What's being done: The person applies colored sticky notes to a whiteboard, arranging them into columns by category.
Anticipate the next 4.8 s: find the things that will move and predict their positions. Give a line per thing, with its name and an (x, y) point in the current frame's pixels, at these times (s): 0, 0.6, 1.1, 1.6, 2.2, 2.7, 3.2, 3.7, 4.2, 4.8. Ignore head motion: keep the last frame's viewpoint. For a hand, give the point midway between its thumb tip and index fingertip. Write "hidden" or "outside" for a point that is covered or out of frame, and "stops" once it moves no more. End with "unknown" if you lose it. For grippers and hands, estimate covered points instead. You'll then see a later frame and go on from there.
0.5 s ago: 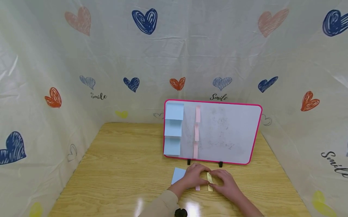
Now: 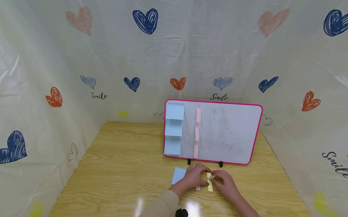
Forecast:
narrow yellow sticky note: (211, 177) (213, 176) (215, 175) (216, 173) (217, 172) (217, 164) (217, 155) (219, 144) (218, 135) (216, 129)
left hand: (209, 180) (211, 182) (210, 182) (210, 182) (210, 182) (210, 175) (214, 164) (215, 152) (216, 142) (215, 135)
right hand: (210, 182) (211, 180) (213, 178) (215, 175) (217, 174) (217, 167) (217, 158) (218, 146) (217, 139) (214, 137)

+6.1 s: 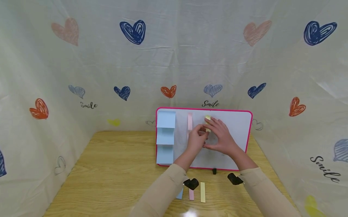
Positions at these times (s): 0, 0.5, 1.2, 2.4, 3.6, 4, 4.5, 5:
left hand: (208, 130) (208, 129) (207, 129) (210, 135) (207, 161) (207, 170) (205, 181) (203, 187)
right hand: (202, 136) (203, 134) (202, 133) (206, 136) (208, 166) (208, 175) (205, 185) (202, 191)

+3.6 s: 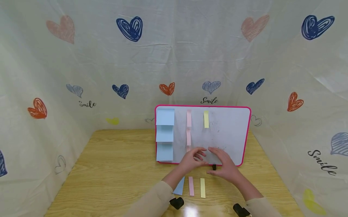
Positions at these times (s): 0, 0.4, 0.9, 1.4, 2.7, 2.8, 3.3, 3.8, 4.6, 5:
left hand: (207, 158) (207, 166) (205, 177) (203, 183) (201, 187) stops
right hand: (207, 162) (207, 171) (204, 181) (202, 187) stops

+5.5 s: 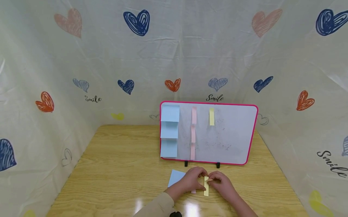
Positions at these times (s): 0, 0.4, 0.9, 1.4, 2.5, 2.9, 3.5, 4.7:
narrow yellow sticky note: (209, 180) (211, 178) (212, 177) (214, 175) (215, 173) (214, 172) (216, 169) (212, 155)
left hand: (206, 185) (206, 185) (206, 184) (205, 185) (206, 184) (207, 184) (208, 182) (213, 160)
right hand: (207, 184) (207, 181) (209, 179) (210, 178) (212, 176) (212, 176) (213, 173) (209, 161)

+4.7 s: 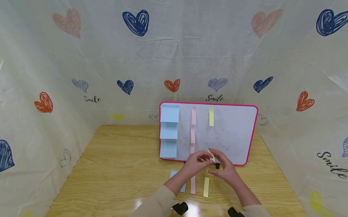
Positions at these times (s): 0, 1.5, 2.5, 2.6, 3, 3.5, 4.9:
narrow yellow sticky note: (212, 156) (212, 141) (212, 136) stops
left hand: (213, 161) (213, 146) (212, 142) (212, 142) (212, 142) (213, 144) (209, 164)
right hand: (209, 161) (211, 151) (208, 147) (207, 147) (208, 147) (209, 147) (213, 167)

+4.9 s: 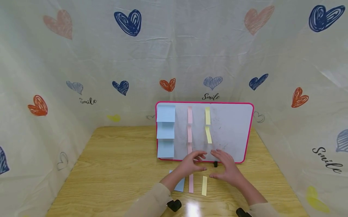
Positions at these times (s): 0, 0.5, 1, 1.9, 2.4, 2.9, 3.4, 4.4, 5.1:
narrow yellow sticky note: (204, 186) (204, 186) (204, 186) (204, 186) (203, 186) (203, 185) (203, 185) (205, 180) (207, 176)
left hand: (206, 162) (203, 174) (202, 183) stops
right hand: (210, 166) (206, 177) (204, 184) (202, 188) (201, 187) (201, 187) (203, 188) (205, 185) (206, 178)

